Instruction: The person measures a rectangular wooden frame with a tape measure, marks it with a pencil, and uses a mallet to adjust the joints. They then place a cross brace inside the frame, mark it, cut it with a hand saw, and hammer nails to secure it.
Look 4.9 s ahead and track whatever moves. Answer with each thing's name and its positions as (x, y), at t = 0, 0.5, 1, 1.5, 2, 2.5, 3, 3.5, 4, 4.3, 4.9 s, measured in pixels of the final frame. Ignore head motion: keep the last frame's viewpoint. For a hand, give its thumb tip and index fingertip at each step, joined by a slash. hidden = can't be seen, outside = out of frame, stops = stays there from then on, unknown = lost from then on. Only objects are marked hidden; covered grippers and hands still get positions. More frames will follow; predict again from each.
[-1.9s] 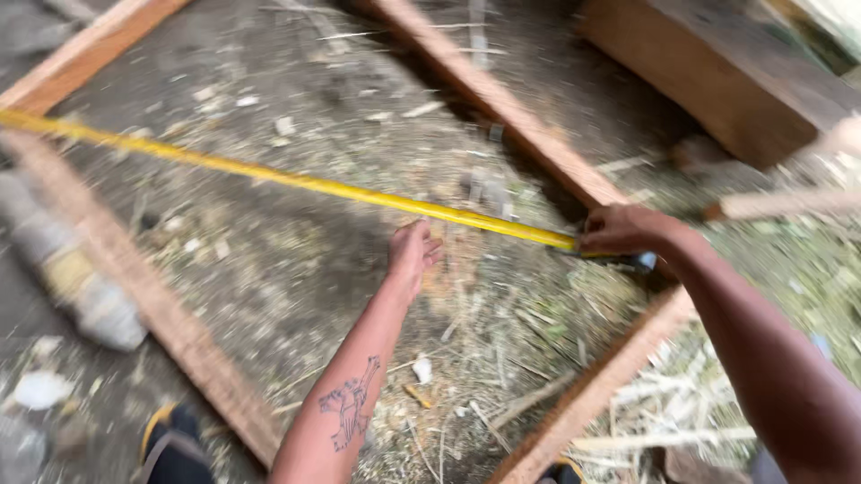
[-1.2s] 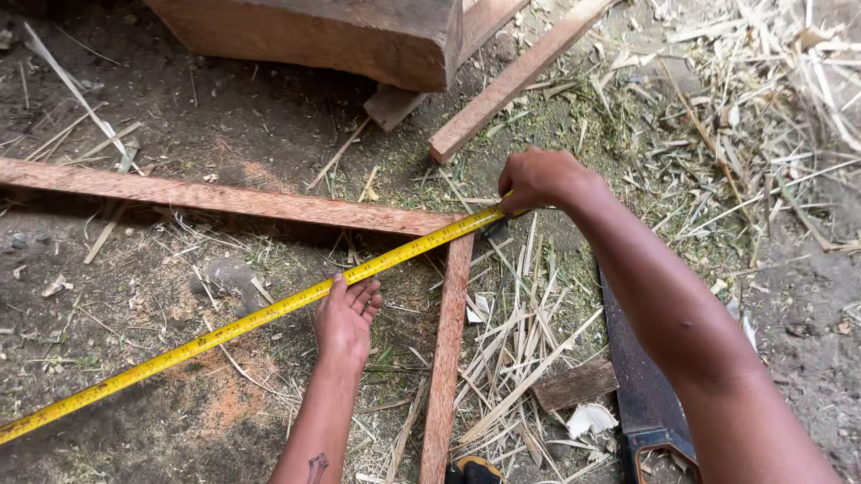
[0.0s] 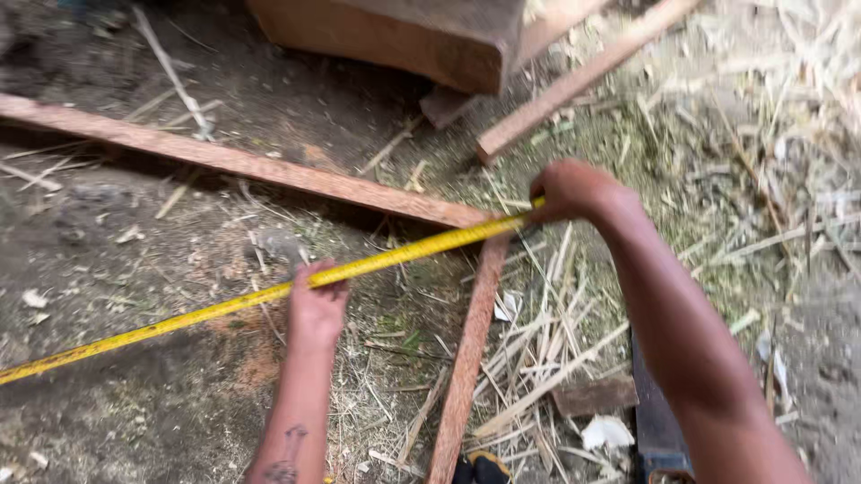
yellow and black tape measure: (545, 215) (437, 349) (371, 378) (321, 439) hidden hidden hidden hidden hidden hidden hidden
short yellow pencil: (538, 202) (395, 346) (383, 388) hidden hidden hidden hidden hidden hidden hidden hidden
left hand: (301, 267)/(317, 265) (114, 385)/(133, 374) (308, 367)/(335, 376) (282, 409)/(301, 414) unknown
right hand: (527, 223)/(533, 210) (379, 377)/(411, 354) (313, 378)/(366, 374) (235, 456)/(311, 419) unknown

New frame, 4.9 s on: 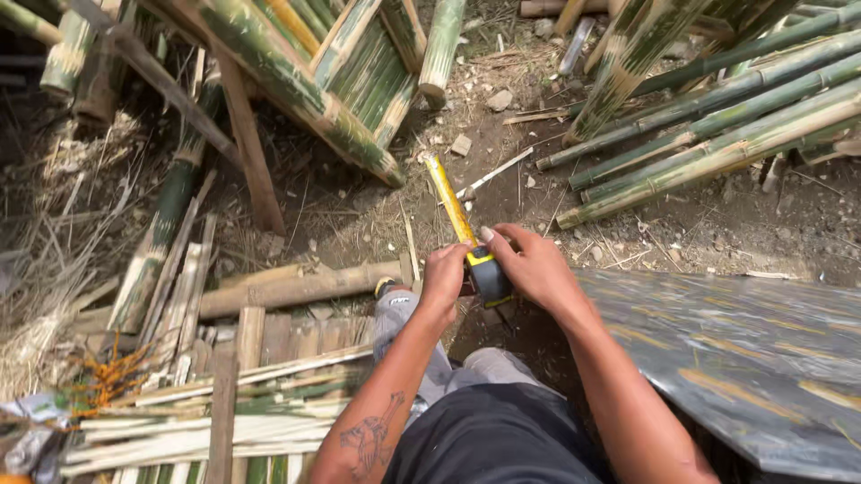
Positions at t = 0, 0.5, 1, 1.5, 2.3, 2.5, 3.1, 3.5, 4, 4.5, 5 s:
yellow and black tape measure: (487, 274) (458, 65) outside outside outside outside outside outside outside outside outside
left hand: (467, 243)/(480, 246) (468, 42)/(473, 53) outside outside outside outside outside outside outside outside outside
right hand: (489, 235)/(496, 236) (472, 9)/(470, 34) outside outside outside outside outside outside outside outside outside

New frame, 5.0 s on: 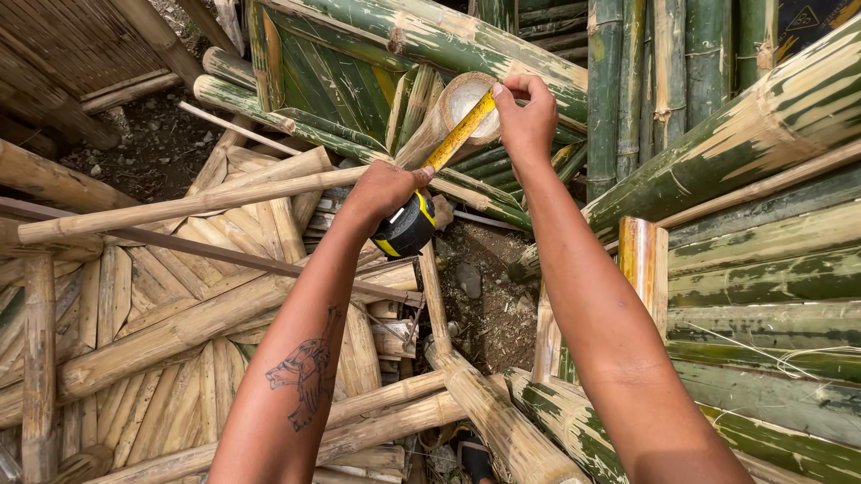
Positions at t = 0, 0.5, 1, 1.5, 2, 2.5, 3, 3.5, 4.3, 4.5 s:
yellow and black tape measure: (405, 226) (393, 170) (383, 164) (420, 246) outside outside outside outside outside outside
left hand: (431, 173)/(415, 192) (424, 124)/(425, 114) (413, 122)/(417, 113) (457, 196)/(449, 196) outside outside outside outside outside outside
right hand: (499, 90)/(508, 87) (508, 99)/(506, 96) (503, 102)/(502, 97) (523, 143)/(516, 137) outside outside outside outside outside outside

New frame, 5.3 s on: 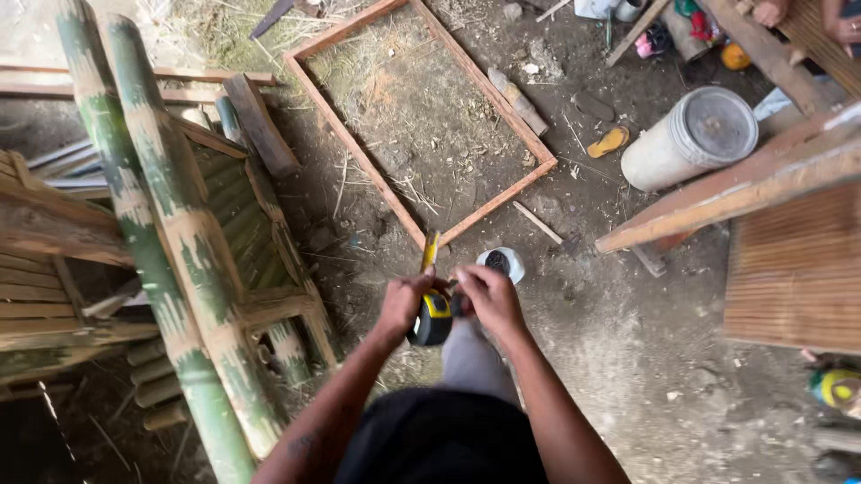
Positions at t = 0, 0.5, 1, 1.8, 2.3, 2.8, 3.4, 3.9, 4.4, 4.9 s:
yellow and black tape measure: (430, 319) (415, 79) outside (375, 44) (327, 70) (336, 81) stops
left hand: (428, 267)/(441, 284) (414, 35)/(426, 59) outside (364, 35)/(371, 43) (312, 57)/(321, 64) (322, 71)/(332, 78) (317, 76)/(326, 85) stops
right hand: (456, 270)/(452, 270) (416, 13)/(420, 30) outside (393, 32)/(392, 31) (313, 22)/(313, 22) (299, 52)/(306, 52) (302, 49)/(304, 49) (290, 61)/(292, 63) stops

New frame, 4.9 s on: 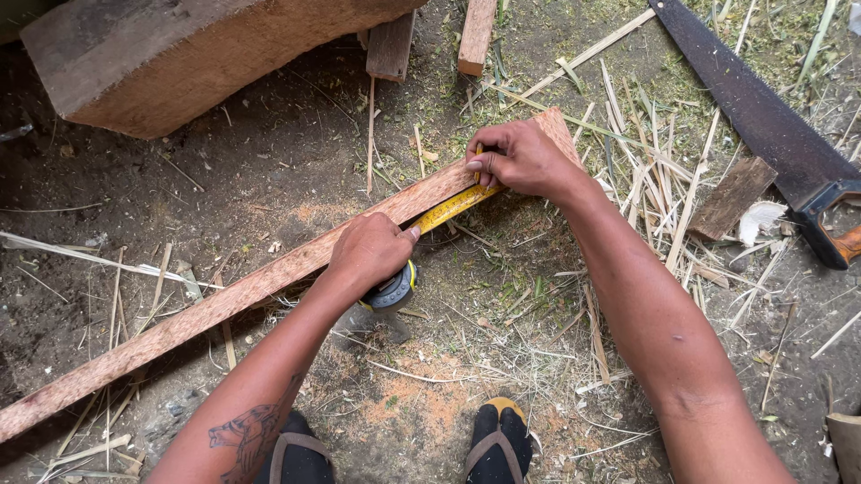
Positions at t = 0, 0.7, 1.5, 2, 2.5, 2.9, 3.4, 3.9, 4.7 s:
yellow and black tape measure: (390, 286) (388, 289) (507, 390) outside outside outside outside outside outside
short yellow pencil: (478, 156) (477, 154) (732, 410) outside outside outside outside outside outside
left hand: (417, 236)/(396, 266) (415, 235)/(394, 265) (552, 343)/(535, 369) outside outside outside outside outside outside
right hand: (473, 161)/(469, 170) (470, 156)/(467, 165) (733, 396)/(708, 383) outside outside outside outside outside outside

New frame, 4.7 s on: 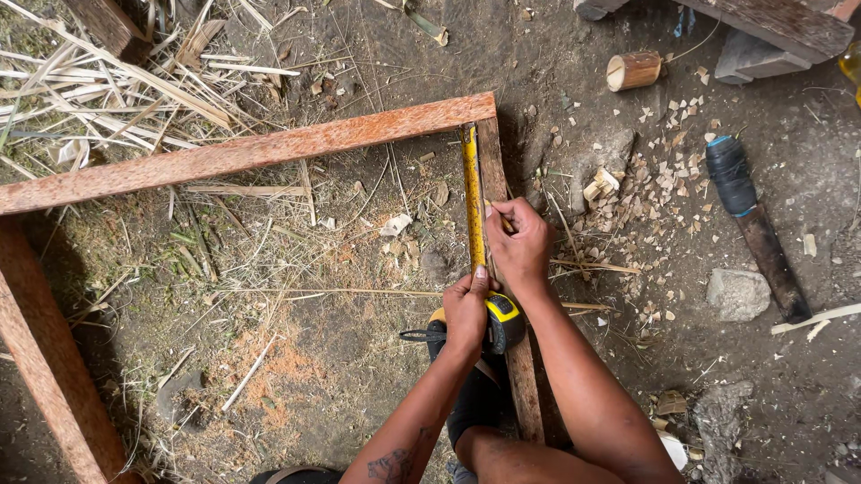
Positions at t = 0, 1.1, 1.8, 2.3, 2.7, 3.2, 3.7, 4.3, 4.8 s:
yellow and black tape measure: (502, 321) (504, 323) (484, 324) (105, 448) outside outside outside outside outside
short yellow pencil: (503, 221) (507, 224) (486, 214) (132, 392) outside outside outside outside outside
left hand: (483, 268)/(498, 290) (484, 268)/(499, 288) (466, 268)/(479, 289) (49, 394)/(100, 402) outside/(107, 476) outside outside outside outside
right hand: (491, 211)/(492, 210) (499, 212)/(498, 215) (481, 217)/(481, 215) (140, 392)/(138, 378) outside outside outside outside outside

